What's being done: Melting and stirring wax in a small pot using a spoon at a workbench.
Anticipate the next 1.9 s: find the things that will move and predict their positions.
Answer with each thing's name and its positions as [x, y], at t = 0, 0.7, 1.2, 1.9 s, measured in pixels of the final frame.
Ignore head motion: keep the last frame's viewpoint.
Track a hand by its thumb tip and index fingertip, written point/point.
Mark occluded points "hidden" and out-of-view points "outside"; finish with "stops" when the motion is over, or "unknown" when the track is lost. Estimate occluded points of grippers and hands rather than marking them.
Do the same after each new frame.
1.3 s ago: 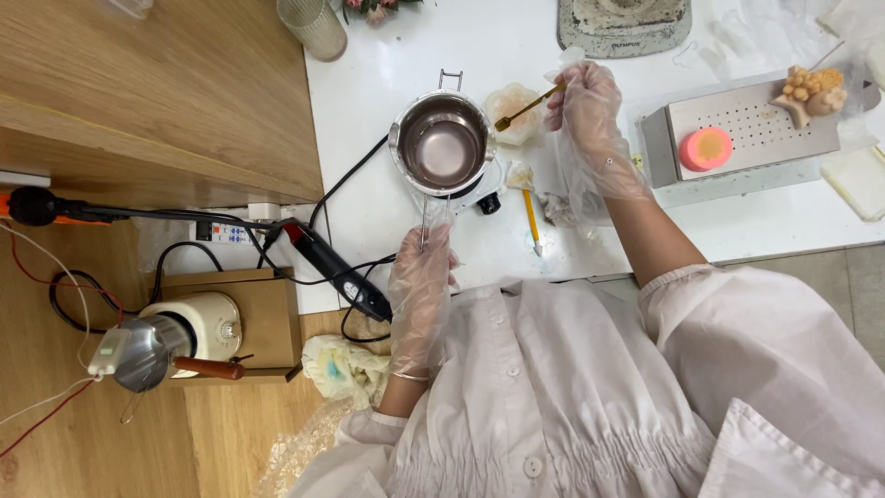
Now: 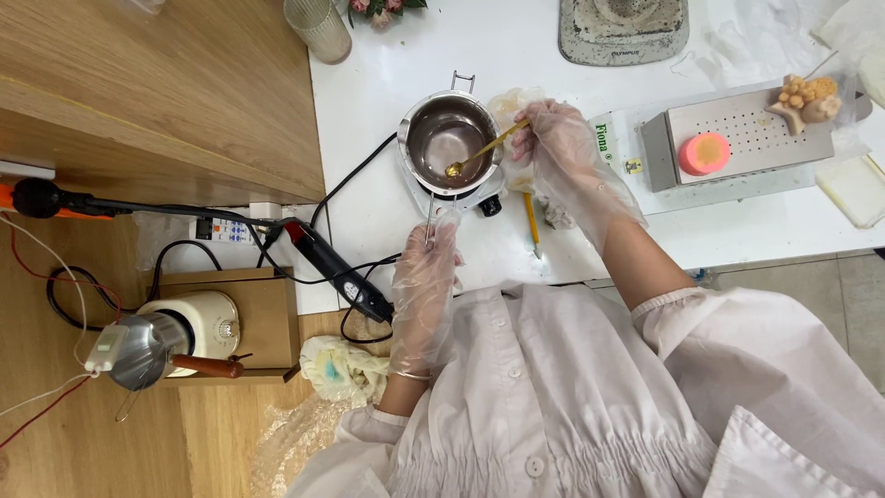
small gold spoon: [488, 148] [540, 106] [530, 112] [492, 134]
right hand: [533, 102]/[523, 116] [596, 79]/[584, 83] [568, 76]/[557, 89] [522, 94]/[513, 111]

